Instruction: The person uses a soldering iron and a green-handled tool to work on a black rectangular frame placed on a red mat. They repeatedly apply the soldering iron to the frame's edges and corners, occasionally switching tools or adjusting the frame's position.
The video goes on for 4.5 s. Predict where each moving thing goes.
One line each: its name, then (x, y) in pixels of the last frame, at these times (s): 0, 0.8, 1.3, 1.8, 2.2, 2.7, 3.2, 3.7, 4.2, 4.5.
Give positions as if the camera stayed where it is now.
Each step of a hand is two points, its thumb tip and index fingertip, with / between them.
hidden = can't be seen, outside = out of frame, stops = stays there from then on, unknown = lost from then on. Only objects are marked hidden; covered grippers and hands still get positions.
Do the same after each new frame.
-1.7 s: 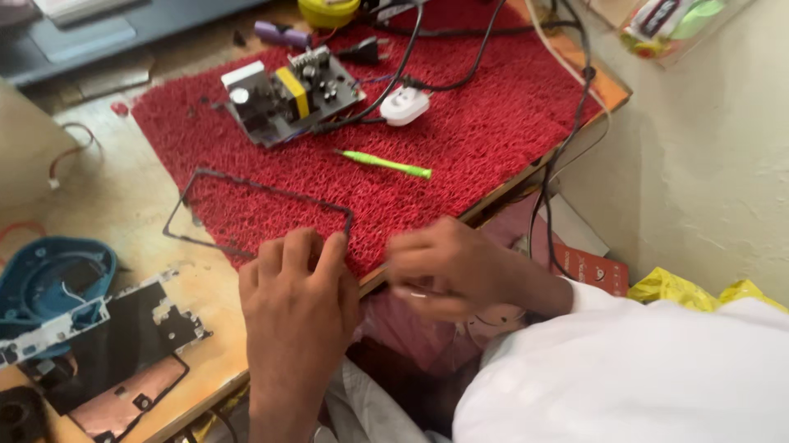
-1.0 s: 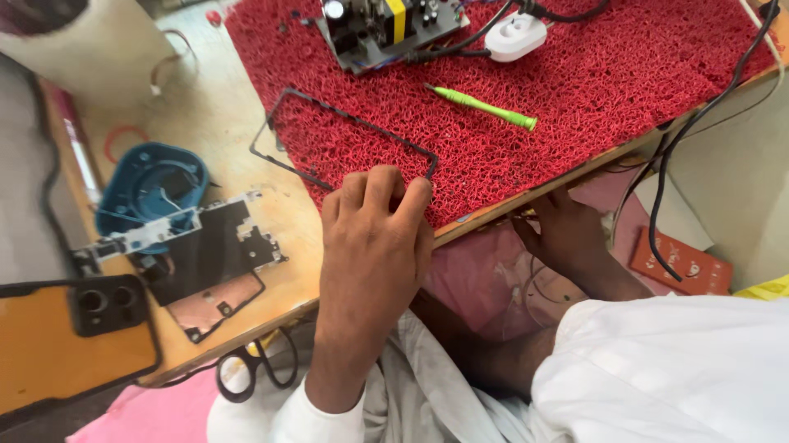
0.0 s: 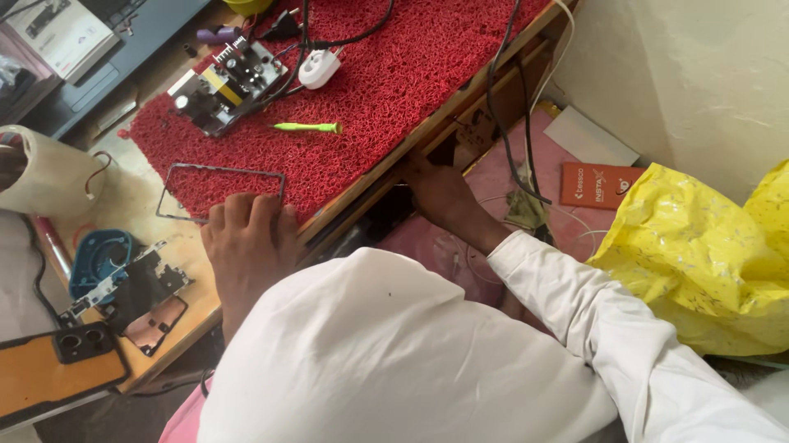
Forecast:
copper-colored pointed metal tool: hidden hidden (330, 150) (314, 166) (285, 183) (283, 172) stops
left hand: (291, 202)/(281, 198) (282, 230)/(269, 225) (268, 226)/(258, 214) (257, 235)/(250, 214) (248, 231)/(236, 209) (235, 225)/(217, 206) (240, 224)/(224, 208) (242, 224)/(230, 211) stops
right hand: (416, 189)/(396, 169) (414, 204)/(407, 183) (330, 173)/(308, 158) (312, 185)/(295, 170) (296, 180)/(269, 171) (291, 169)/(279, 162) (292, 168)/(282, 163) (290, 173)/(276, 166) stops

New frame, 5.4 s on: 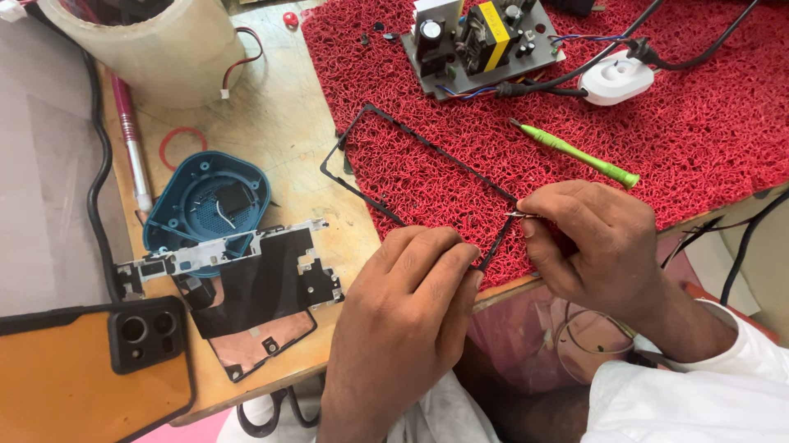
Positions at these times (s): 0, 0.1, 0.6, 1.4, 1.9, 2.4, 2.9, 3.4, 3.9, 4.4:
copper-colored pointed metal tool: (524, 215) (524, 216) (525, 215) (527, 215) (527, 216) (527, 217) (539, 210) (696, 122) (718, 142) (718, 142)
right hand: (525, 218)/(529, 205) (525, 217)/(529, 204) (530, 217)/(532, 203) (529, 216)/(528, 203) (527, 216)/(529, 203) (527, 216)/(525, 203) (538, 217)/(542, 198) (686, 117)/(692, 116) (702, 98)/(710, 99) (548, 166)/(556, 140)

